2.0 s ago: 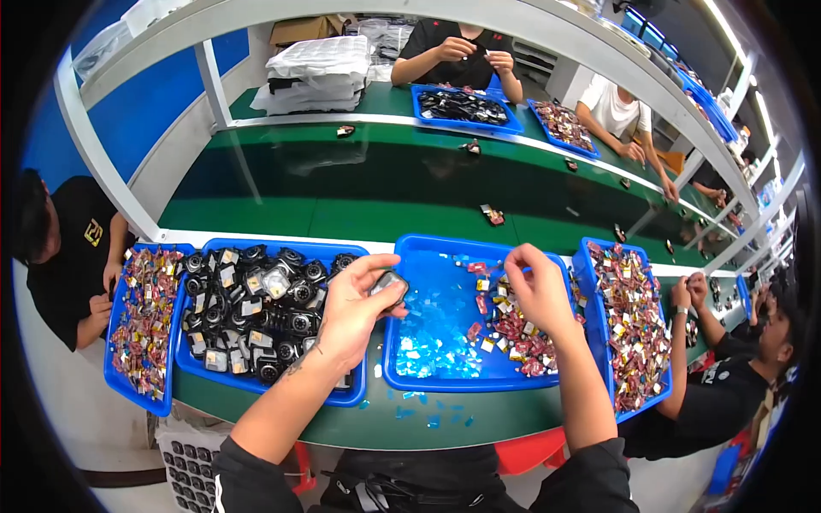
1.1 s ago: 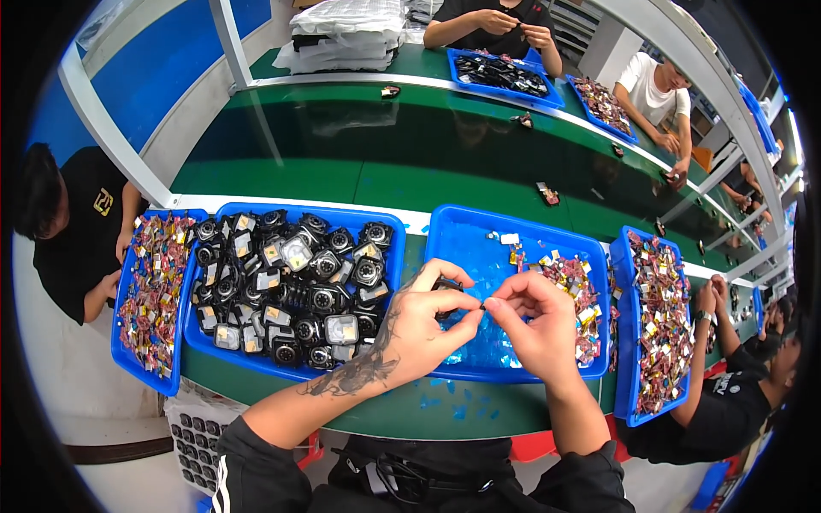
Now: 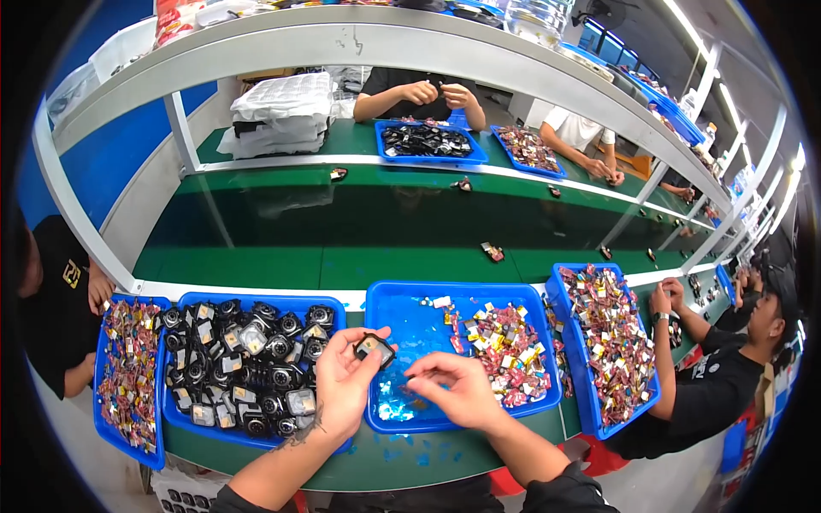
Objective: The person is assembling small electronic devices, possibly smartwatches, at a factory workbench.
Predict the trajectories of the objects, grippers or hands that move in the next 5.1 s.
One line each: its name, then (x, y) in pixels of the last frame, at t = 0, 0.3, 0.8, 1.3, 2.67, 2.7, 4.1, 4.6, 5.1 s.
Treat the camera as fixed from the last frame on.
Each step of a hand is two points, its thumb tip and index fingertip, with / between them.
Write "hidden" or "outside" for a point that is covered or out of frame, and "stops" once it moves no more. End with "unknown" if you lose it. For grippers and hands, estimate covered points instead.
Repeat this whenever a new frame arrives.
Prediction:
black smartwatch case: (373, 351) (404, 353) (395, 355) (404, 354) (411, 360) (410, 362) (406, 362) (401, 372) (401, 252)
red circuit board with battery: (408, 381) (409, 372) (399, 378) (403, 384) (419, 377) (418, 376) (418, 370) (414, 371) (397, 247)
left hand: (378, 351)/(372, 331) (402, 370)/(400, 330) (399, 371)/(398, 335) (401, 378)/(402, 341) (388, 370)/(387, 333) (388, 371)/(386, 333) (408, 386)/(415, 357) (410, 387)/(410, 345) outside
right hand: (409, 384)/(406, 374) (419, 375)/(418, 364) (416, 372)/(417, 363) (414, 369)/(415, 360) (420, 386)/(426, 357) (419, 388)/(423, 357) (424, 380)/(443, 359) (420, 381)/(439, 353) (406, 257)/(421, 236)

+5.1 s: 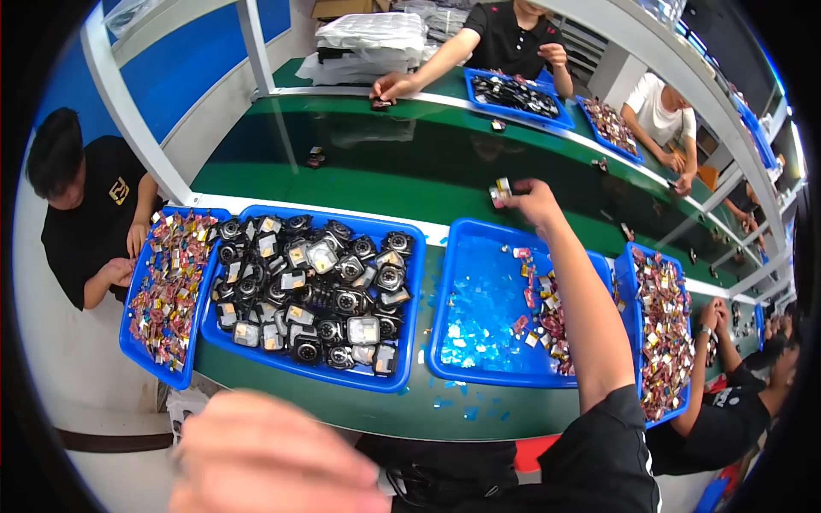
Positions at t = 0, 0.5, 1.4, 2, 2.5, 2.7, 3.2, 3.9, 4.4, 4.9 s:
black smartwatch case: (502, 196) (608, 233) stops
red circuit board with battery: (499, 191) (608, 229) stops
black smartwatch case: (398, 242) (398, 242) (435, 268) (457, 292) (454, 303) (455, 311) (439, 289) (465, 295) stops
red circuit board with battery: hidden hidden (508, 249) (488, 309) (489, 323) (491, 329) (475, 301) (468, 312) (496, 317) (491, 319)
left hand: outside (211, 481)/(211, 415) (445, 267)/(443, 245) (479, 321)/(480, 302) (476, 331)/(478, 319) (480, 329)/(482, 320) (469, 312)/(470, 304) (466, 313)/(474, 274) (465, 314)/(473, 275) (466, 317)/(474, 281)
right hand: (498, 205)/(514, 189) (392, 285)/(400, 266) (512, 256)/(511, 248) (490, 309)/(493, 299) (496, 323)/(493, 320) (500, 315)/(494, 320) (490, 309)/(492, 296) (479, 307)/(482, 296) (475, 311)/(477, 301) (471, 313)/(479, 309)

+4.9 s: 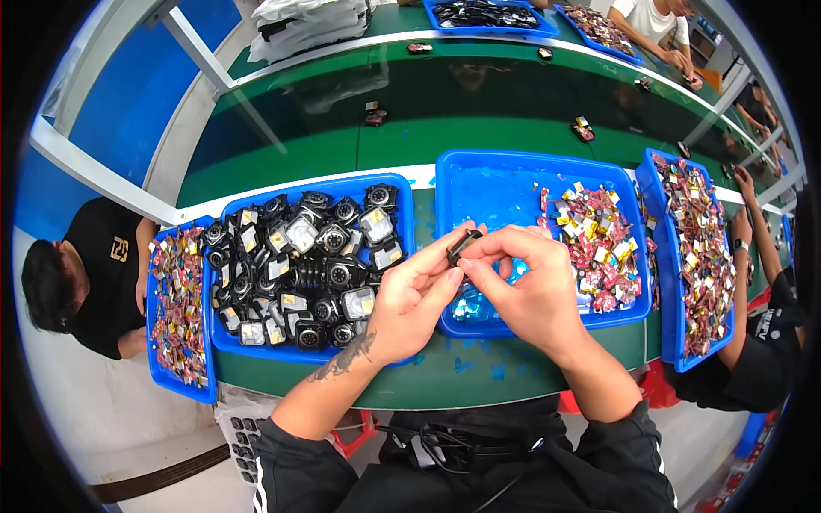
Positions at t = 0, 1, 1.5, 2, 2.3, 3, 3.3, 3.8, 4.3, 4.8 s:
black smartwatch case: (463, 246) (456, 268) (487, 288) (475, 278) (455, 280) (413, 277) (459, 153) (491, 119) stops
red circuit board with battery: (494, 267) (493, 301) (497, 315) (489, 302) (473, 310) (425, 303) (455, 156) (489, 114) stops
black smartwatch case: (380, 196) (380, 196) (380, 196) (380, 196) (380, 196) (380, 196) (385, 206) (394, 225) (423, 226) (437, 246)
red circuit board with battery: hidden hidden hidden hidden hidden hidden hidden hidden (547, 200) (501, 287)
left hand: (462, 271)/(465, 224) (463, 285)/(477, 255) (471, 294)/(490, 285) (481, 293)/(493, 251) (481, 293)/(482, 237) (473, 279)/(463, 235) (405, 228)/(391, 188) (389, 223)/(385, 216) (447, 266)/(460, 240) (480, 296)/(476, 255)
right hand: (467, 265)/(474, 258) (497, 276)/(495, 265) (513, 281)/(514, 258) (498, 282)/(510, 247) (500, 286)/(515, 245) (490, 277)/(500, 232) (499, 157)/(496, 124) (541, 131)/(541, 122) (557, 201)/(564, 204) (503, 279)/(496, 275)

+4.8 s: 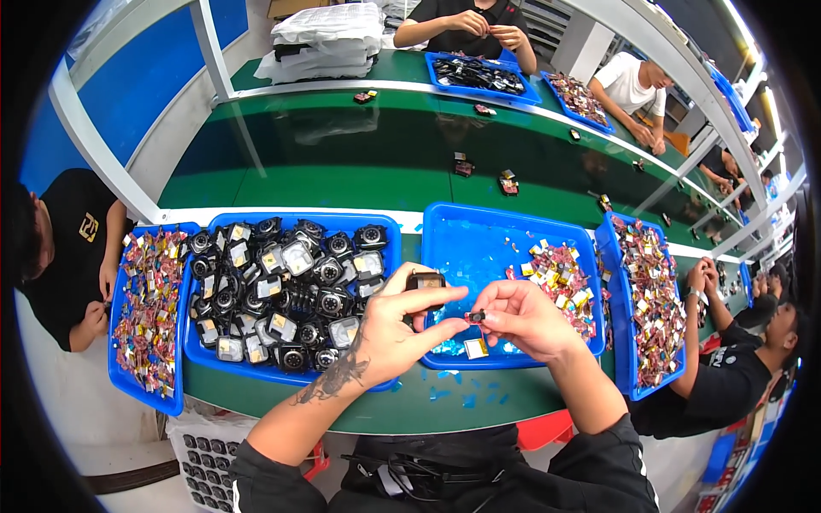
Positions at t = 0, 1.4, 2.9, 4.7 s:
black smartwatch case: (426, 283) (424, 289) (464, 300) (472, 312)
left hand: (461, 329)/(460, 294) (456, 319)/(455, 305) (448, 320)/(461, 275) (465, 336)/(472, 298)
right hand: (481, 316)/(474, 312) (486, 295)/(483, 274) (464, 313)/(480, 308) (473, 324)/(489, 297)

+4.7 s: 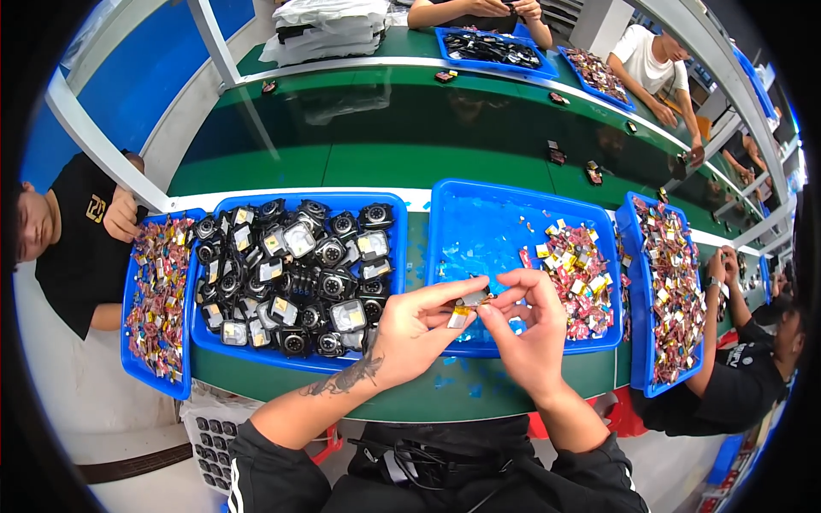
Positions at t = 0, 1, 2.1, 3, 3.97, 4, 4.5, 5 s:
black smartwatch case: (473, 299) (493, 164) (548, 174) stops
red circuit board with battery: (462, 313) (485, 159) (545, 171) stops
black smartwatch case: hidden hidden (446, 303) (446, 309) (456, 277) (457, 279) (426, 245) (434, 277)
red circuit board with battery: hidden hidden (477, 286) (491, 328) (477, 294) (476, 302) (468, 318) (481, 305)
left hand: (471, 322)/(480, 281) (355, 258)/(348, 244) (460, 314)/(481, 300) (477, 341)/(475, 327) (455, 292)/(459, 245) (455, 292)/(459, 245) (425, 260)/(422, 221) (441, 279)/(441, 261)
right hand: (480, 309)/(498, 281) (492, 170)/(506, 154) (489, 288)/(481, 292) (493, 315)/(489, 318) (484, 287)/(477, 279) (477, 283)/(471, 276) (486, 357)/(482, 337) (494, 293)/(485, 288)

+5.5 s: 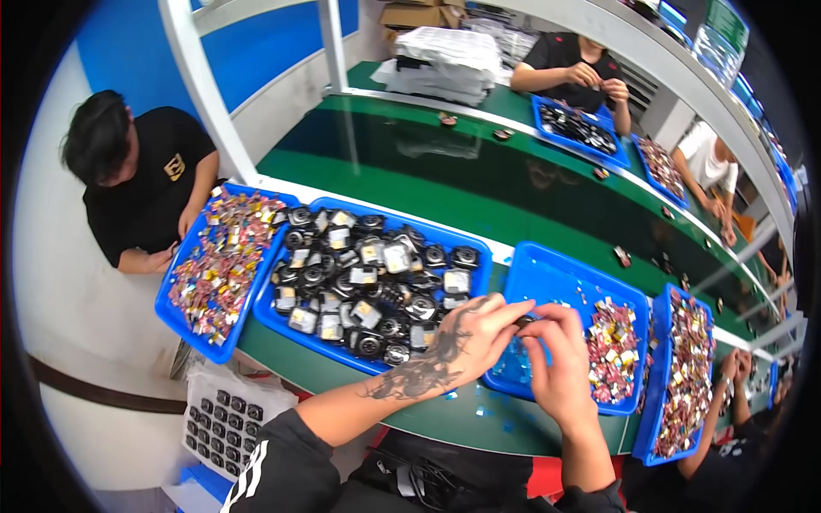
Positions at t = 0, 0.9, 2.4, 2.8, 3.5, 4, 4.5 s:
black smartwatch case: (523, 322) (550, 325) (554, 322) (547, 340) (552, 339) (544, 341) (566, 229)
red circuit board with battery: (520, 336) (537, 355) (548, 354) (552, 364) (556, 346) (552, 344) (564, 226)
left hand: (511, 328)/(528, 304) (525, 345)/(539, 322) (518, 352)/(543, 332) (521, 365)/(534, 349) (522, 368)/(533, 346) (523, 357)/(524, 309) unknown
right hand: (531, 339)/(530, 330) (539, 343)/(543, 340) (542, 367)/(548, 353) (549, 367)/(555, 351) (539, 363)/(564, 336) (530, 355)/(554, 322) (561, 235)/(576, 225)

